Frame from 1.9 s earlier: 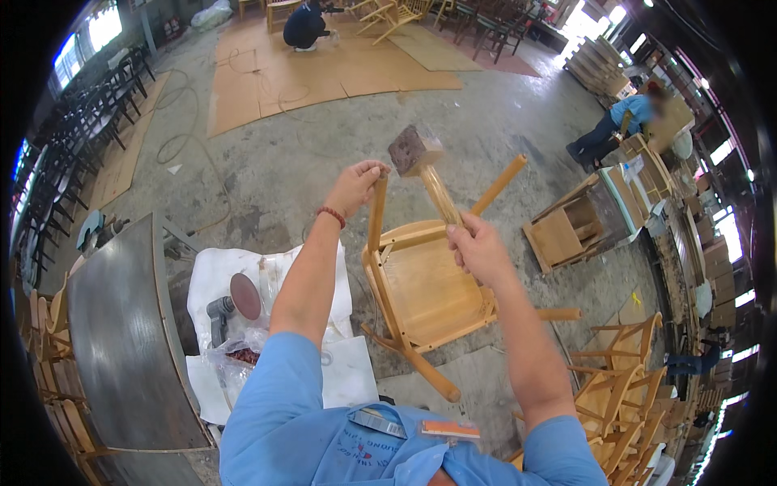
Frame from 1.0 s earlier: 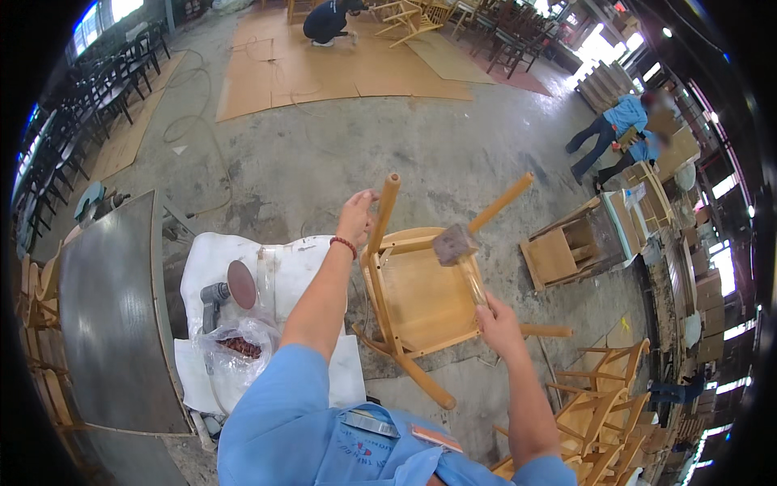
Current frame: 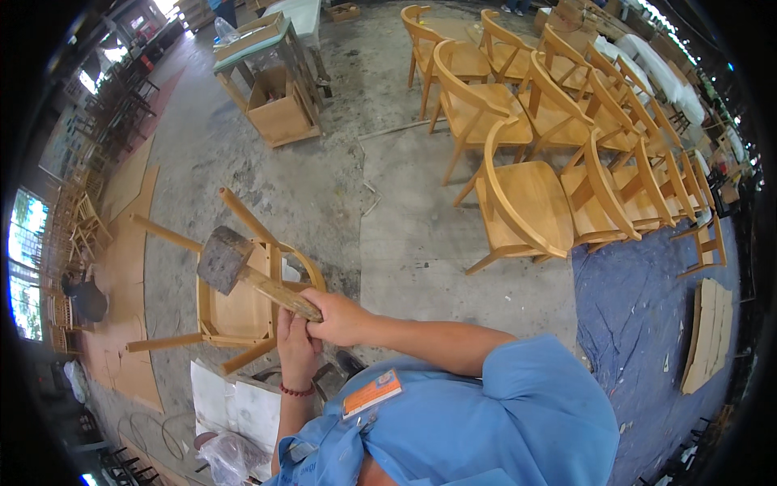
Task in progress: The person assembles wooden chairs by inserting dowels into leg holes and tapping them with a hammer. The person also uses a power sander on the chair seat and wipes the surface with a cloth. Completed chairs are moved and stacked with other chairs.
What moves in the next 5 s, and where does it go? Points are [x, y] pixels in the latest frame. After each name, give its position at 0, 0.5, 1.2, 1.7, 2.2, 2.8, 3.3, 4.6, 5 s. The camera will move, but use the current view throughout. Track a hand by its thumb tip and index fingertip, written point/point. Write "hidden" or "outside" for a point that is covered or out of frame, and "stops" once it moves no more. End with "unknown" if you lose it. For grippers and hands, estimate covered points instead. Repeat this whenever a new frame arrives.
wooden-handled mallet: [255, 279] [234, 342] [233, 335] [243, 342] [233, 357] [231, 373] [262, 345] [236, 426] [236, 426]
light wooden chair with curved backrest: [243, 298] [226, 307] [200, 357] [199, 357] [197, 361] [198, 363] [207, 351] [191, 363] [220, 309]
left hand: [299, 310]/[305, 301] [291, 353]/[304, 347] [224, 358]/[226, 347] [227, 357]/[231, 348] [231, 354]/[236, 345] [233, 354]/[235, 342] [263, 345]/[247, 335] [217, 457]/[215, 450] [260, 344]/[249, 334]
right hand: [307, 328]/[298, 310] [300, 352]/[286, 332] [286, 354]/[283, 339] [299, 359]/[295, 345] [294, 364]/[285, 342] [290, 363]/[273, 338] [313, 338]/[305, 319] [320, 373]/[328, 373] [444, 310]/[445, 313]

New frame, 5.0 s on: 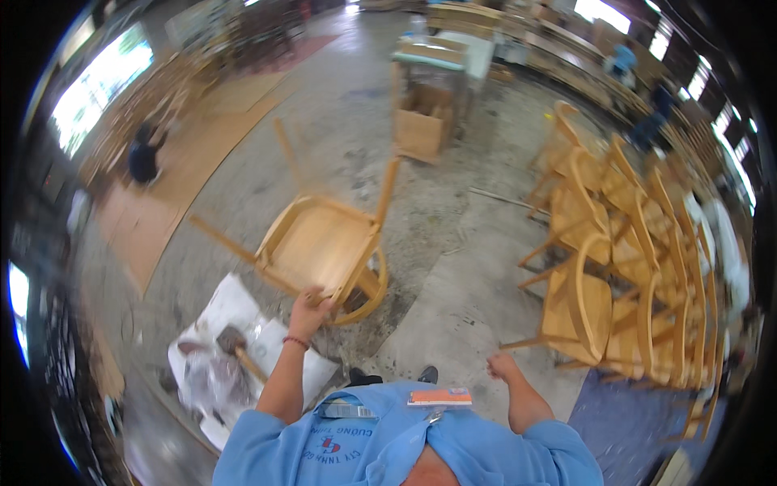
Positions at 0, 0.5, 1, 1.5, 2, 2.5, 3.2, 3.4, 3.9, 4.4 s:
light wooden chair with curved backrest: [319, 249] [343, 258] [419, 363] outside outside outside outside outside [652, 476] [654, 475]
left hand: [331, 302]/[322, 288] [349, 290]/[346, 285] [397, 288]/[390, 279] unknown
right hand: [485, 359]/[485, 363] [446, 464]/[440, 469] [450, 464]/[447, 467] outside outside unknown

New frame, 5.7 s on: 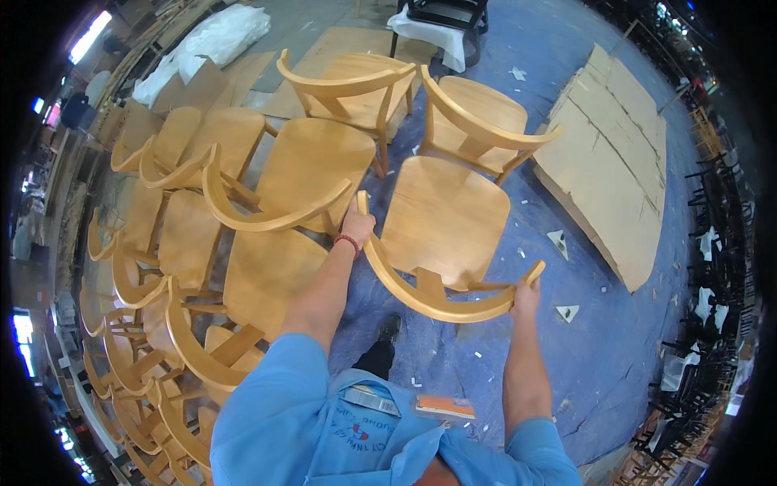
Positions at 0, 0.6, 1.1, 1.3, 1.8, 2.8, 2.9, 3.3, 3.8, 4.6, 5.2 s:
light wooden chair with curved backrest: [443, 227] [447, 214] [461, 211] [461, 211] [461, 211] hidden hidden hidden hidden hidden hidden
left hand: [374, 219]/[360, 195] [369, 199]/[356, 176] [380, 310]/[376, 303] [438, 343]/[434, 340] [574, 337]/[571, 334] [627, 453]/[625, 449] [624, 450]/[622, 446] [623, 452]/[622, 447] [631, 477]/[629, 474] [628, 480]/[626, 477] outside
right hand: [520, 285]/[538, 272] [516, 265]/[531, 255] [506, 382]/[505, 383] [473, 434]/[471, 434] [574, 419]/[572, 415] [545, 483]/[543, 483] outside outside outside outside outside

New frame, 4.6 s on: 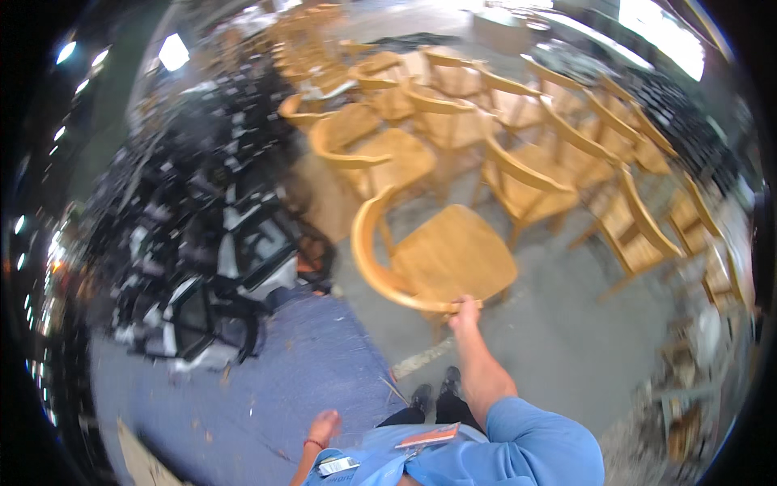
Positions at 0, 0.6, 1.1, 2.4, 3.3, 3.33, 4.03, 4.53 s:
light wooden chair with curved backrest: [447, 258] [491, 364] [617, 447] hidden hidden hidden hidden hidden
left hand: [336, 411]/[338, 411] [396, 322]/[405, 340] [601, 368]/[599, 375] unknown
right hand: [457, 298]/[458, 298] [531, 412]/[533, 413] [657, 482]/[656, 481] unknown

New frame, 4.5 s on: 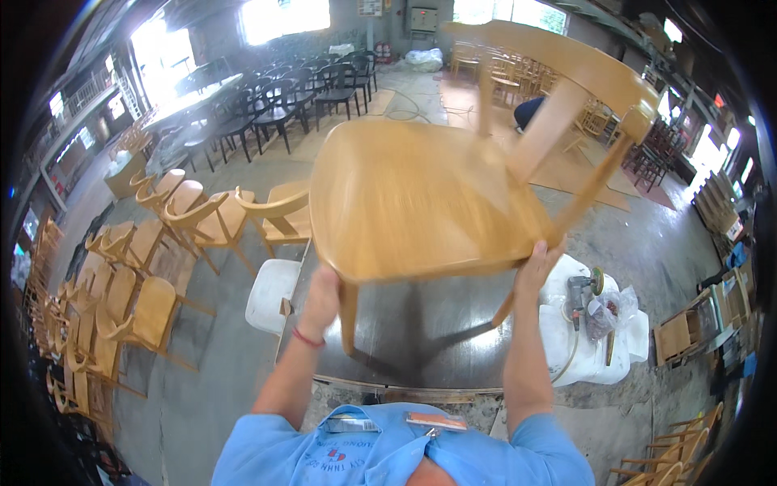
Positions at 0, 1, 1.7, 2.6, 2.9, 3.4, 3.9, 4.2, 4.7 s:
light wooden chair with curved backrest: [425, 200] [423, 186] [417, 190] [429, 190] [424, 190] [429, 195] [427, 189] [426, 192] [410, 187]
left hand: [337, 266]/[354, 248] [303, 190]/[311, 190] [302, 199]/[311, 199] [300, 193]/[307, 194] [285, 195]/[295, 195] [273, 190]/[289, 194] [284, 196]/[296, 194] [294, 200]/[304, 200] [300, 192]/[309, 197]
right hand: [552, 237]/[565, 226] [522, 225]/[521, 220] [537, 231]/[527, 228] [543, 144]/[541, 149] [522, 209]/[524, 209] [524, 228]/[511, 233] [531, 233]/[519, 235] [533, 226]/[522, 226] [539, 202]/[529, 202]

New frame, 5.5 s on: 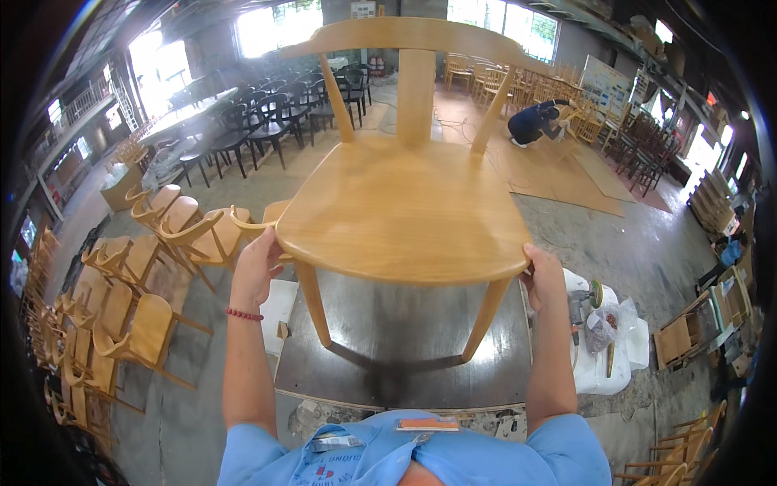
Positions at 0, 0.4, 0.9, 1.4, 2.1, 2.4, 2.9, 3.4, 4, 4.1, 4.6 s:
light wooden chair with curved backrest: [407, 209] [411, 214] [405, 212] [400, 216] [395, 281] [448, 458] outside hidden [656, 456] [664, 430] [689, 342]
left hand: [266, 228]/[284, 234] [249, 230]/[271, 235] [270, 222]/[286, 224] [272, 225]/[282, 217] [265, 359]/[275, 331] [353, 445]/[345, 408] [309, 290]/[356, 281] [659, 450]/[639, 454] unknown
right hand: [528, 246]/[516, 245] [523, 243]/[507, 245] [512, 179]/[513, 181] [469, 152]/[472, 154] [478, 40]/[483, 52] unknown

